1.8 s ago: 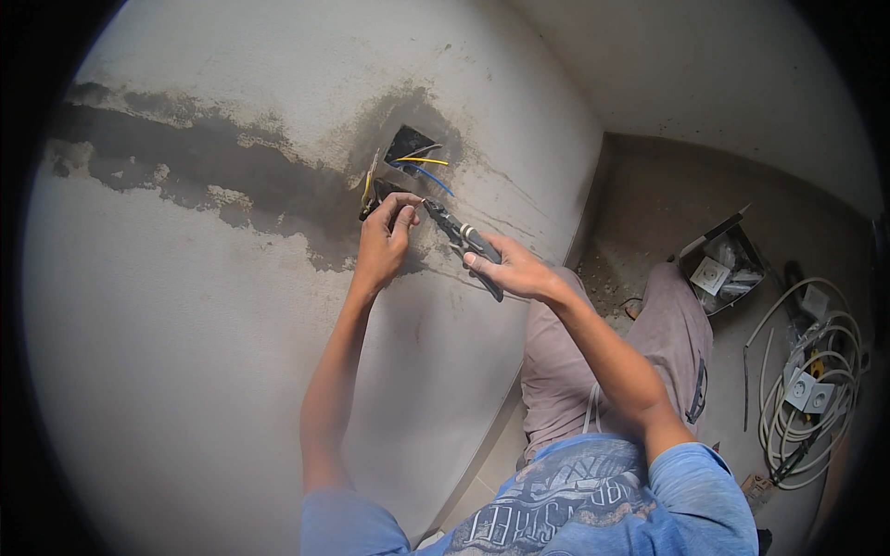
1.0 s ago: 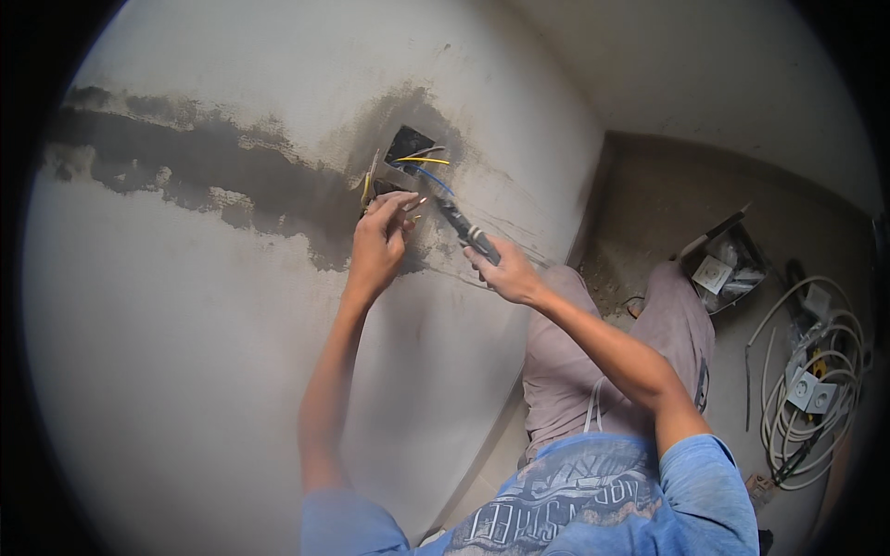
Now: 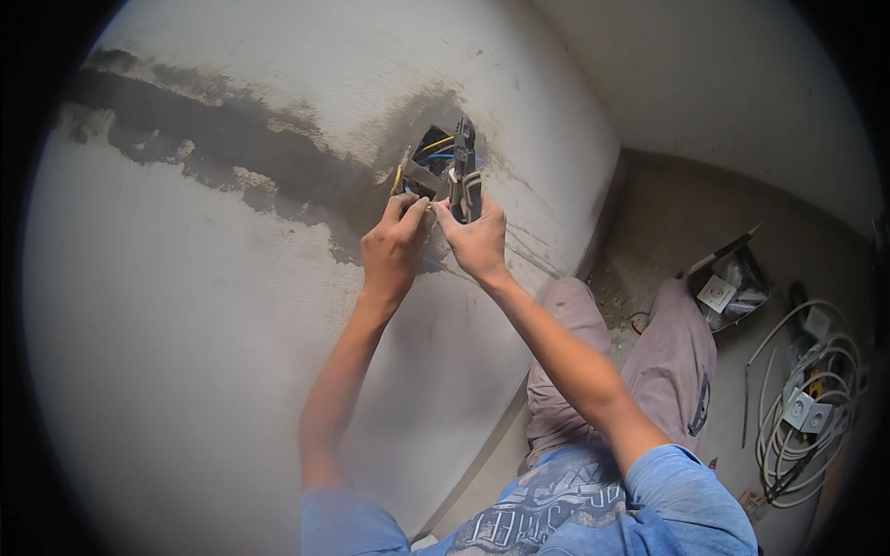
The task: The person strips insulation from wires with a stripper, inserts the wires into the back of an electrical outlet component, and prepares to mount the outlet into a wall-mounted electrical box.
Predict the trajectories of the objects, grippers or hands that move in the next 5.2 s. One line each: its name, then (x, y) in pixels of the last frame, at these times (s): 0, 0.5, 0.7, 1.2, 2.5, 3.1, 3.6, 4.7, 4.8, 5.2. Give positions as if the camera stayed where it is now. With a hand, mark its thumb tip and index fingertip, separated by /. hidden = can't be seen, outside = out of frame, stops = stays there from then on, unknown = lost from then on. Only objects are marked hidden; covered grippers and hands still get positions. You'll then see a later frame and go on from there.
black wire stripper: (466, 171) (474, 167) (469, 185) (489, 221) (475, 197) (462, 197) (458, 192) (713, 419) (719, 425) (719, 425)
bunch of blue, yellow and brown wires: (417, 200) (426, 196) (427, 196) (420, 194) (417, 191) (412, 191) (404, 187) (419, 203) stops
left hand: (422, 217)/(423, 203) (424, 198)/(423, 189) (432, 195)/(433, 185) (454, 203)/(454, 189) (454, 201)/(454, 190) (454, 201)/(444, 201) (470, 199)/(443, 208) (567, 381)/(541, 354) (561, 385)/(537, 362) (560, 376)/(540, 368)
right hand: (438, 207)/(447, 208) (448, 195)/(459, 202) (457, 205)/(466, 210) (489, 247)/(483, 243) (485, 230)/(475, 225) (474, 219)/(475, 212) (463, 207)/(466, 202) (721, 438)/(729, 431) (732, 421)/(740, 417) (502, 235)/(506, 219)

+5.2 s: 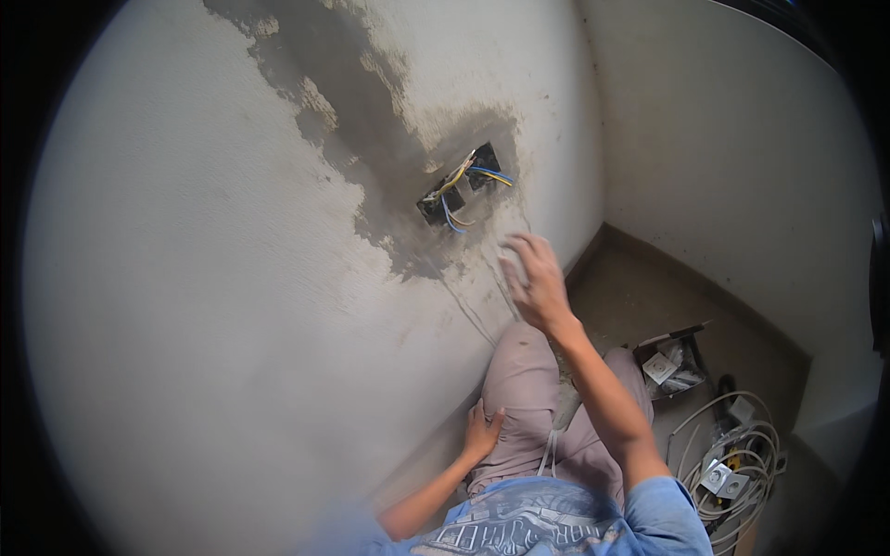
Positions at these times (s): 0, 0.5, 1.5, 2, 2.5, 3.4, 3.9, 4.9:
white square electrical outlet: (659, 367) (659, 367) (659, 367) (660, 366) (598, 402) (651, 424) hidden hidden
left hand: (503, 411)/(479, 399) (484, 411)/(470, 400) (457, 449)/(457, 448) (495, 481)/(494, 473) (532, 408)/(552, 415) (486, 430)/(505, 429) (477, 457)/(481, 455) (500, 454)/(493, 444)
right hand: (511, 264)/(517, 251) (426, 228)/(435, 228) (659, 416)/(674, 401) (654, 389)/(665, 364) (593, 437)/(616, 385) (655, 439)/(669, 423) (703, 434)/(715, 431) (682, 305)/(706, 289)

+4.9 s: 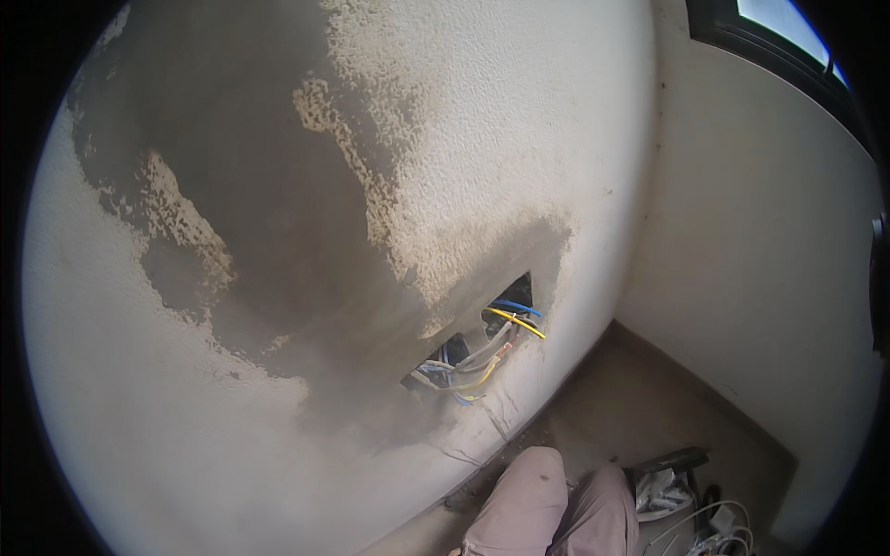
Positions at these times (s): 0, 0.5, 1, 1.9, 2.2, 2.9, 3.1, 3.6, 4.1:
white square electrical outlet: hidden hidden hidden (553, 539) (524, 542) outside outside outside (472, 555)
left hand: outside/(461, 549) (481, 555)/(470, 535) (485, 549)/(471, 527) (530, 529)/(545, 518) (487, 525)/(525, 523) (447, 550)/(476, 547) (449, 546)/(478, 544) (437, 543)/(469, 542) (419, 524)/(477, 529)
right hand: (688, 430)/(716, 414) (693, 441)/(726, 425) (698, 445)/(735, 431) outside/(586, 514) (563, 541)/(578, 515) (486, 313)/(481, 301) (490, 314)/(493, 308) (502, 344)/(498, 316) (504, 530)/(494, 535)

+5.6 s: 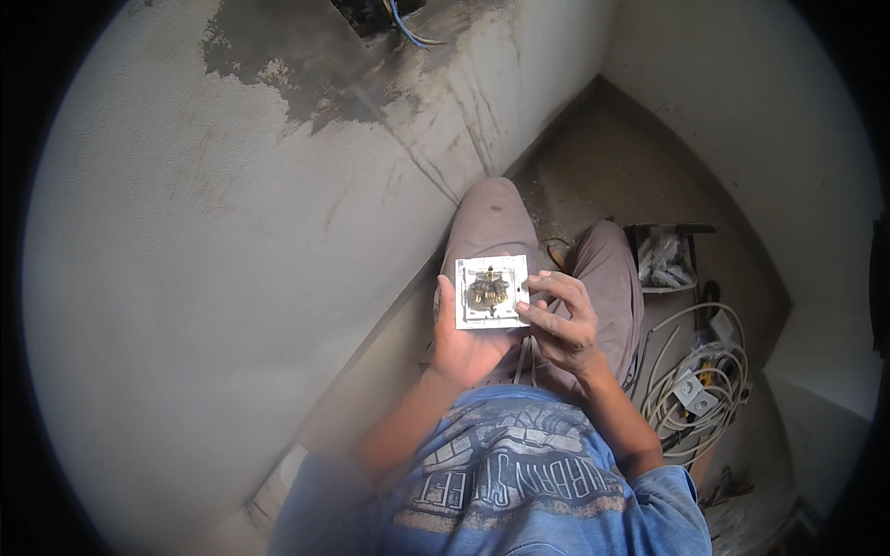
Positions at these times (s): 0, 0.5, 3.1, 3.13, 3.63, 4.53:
white square electrical outlet: (491, 292) (517, 294) (413, 78) (415, 77) (422, 84) (423, 153)
bunch of blue, yellow and brown wires: (403, 24) (403, 24) (403, 24) (403, 24) (403, 24) outside
left hand: (441, 275)/(507, 258) (470, 283)/(528, 277) (367, 94)/(441, 62) (371, 92)/(444, 61) (382, 97)/(450, 69) (382, 162)/(435, 132)
right hand: (530, 318)/(518, 304) (547, 293)/(542, 281) (618, 272)/(628, 244) (612, 284)/(623, 260) (604, 330)/(614, 326) outside

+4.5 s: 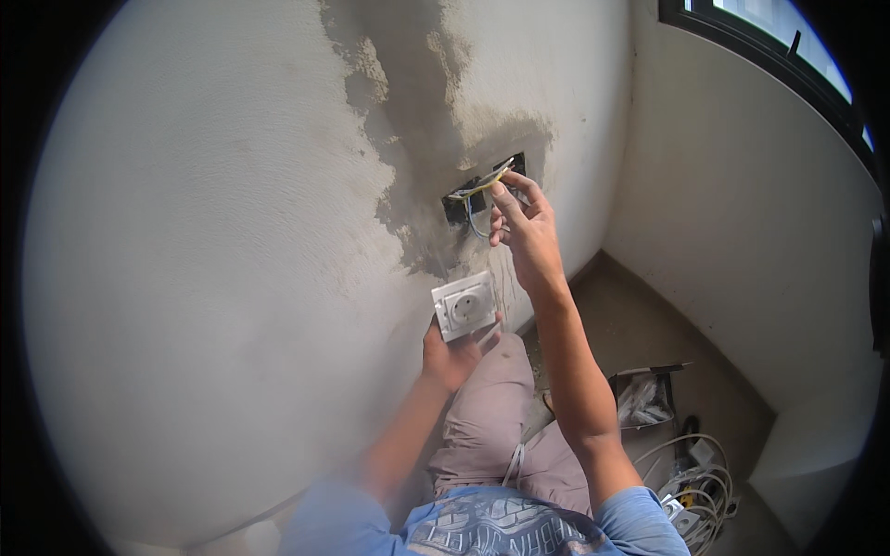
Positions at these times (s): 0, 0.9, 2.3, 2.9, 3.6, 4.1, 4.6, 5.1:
white square electrical outlet: (464, 304) (453, 354) (461, 336) (453, 349) (452, 362) (451, 362) (459, 370) (462, 381)
left hand: (437, 304)/(474, 292) (428, 351)/(458, 340) (433, 332)/(465, 322) (427, 348)/(453, 336) (432, 361)/(459, 352) (429, 361)/(457, 349) (429, 367)/(456, 348) (428, 376)/(466, 358)
right hand: (497, 186)/(495, 179) (522, 228)/(522, 216) (532, 393)/(503, 373) (468, 244)/(465, 232) (454, 209)/(455, 206) (452, 212)/(454, 206) (449, 203)/(454, 200) (451, 198)/(457, 196)

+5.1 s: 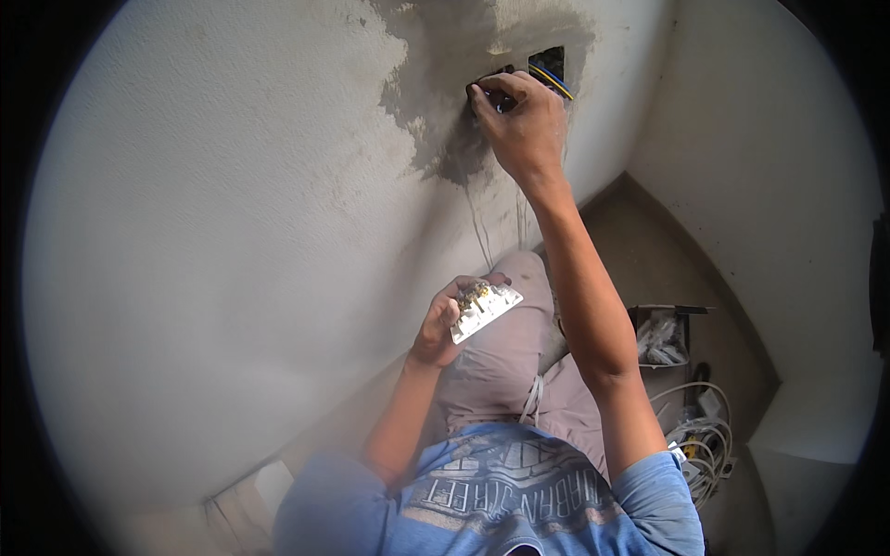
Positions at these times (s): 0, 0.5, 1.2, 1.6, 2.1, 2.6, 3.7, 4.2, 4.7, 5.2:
white square electrical outlet: (484, 310) (482, 328) (490, 317) (505, 323) (523, 316) (525, 315) (516, 310) (521, 304) (539, 283) (532, 291)
left hand: (446, 305)/(488, 282) (444, 328)/(484, 299) (457, 302)/(498, 290) (484, 329)/(508, 296) (519, 354)/(532, 302) (462, 274)/(505, 254) (456, 293)/(484, 291) (484, 295)/(499, 284) (510, 293)/(496, 263) (497, 285)/(493, 264)
right hand: (475, 91)/(482, 90) (511, 119)/(516, 117) (536, 305)/(525, 285) (549, 314)/(546, 286) (572, 314)/(545, 314) (575, 315)/(548, 314) (569, 316)/(543, 311) (567, 312)/(542, 306) (580, 302)/(559, 289) (577, 302)/(562, 284)

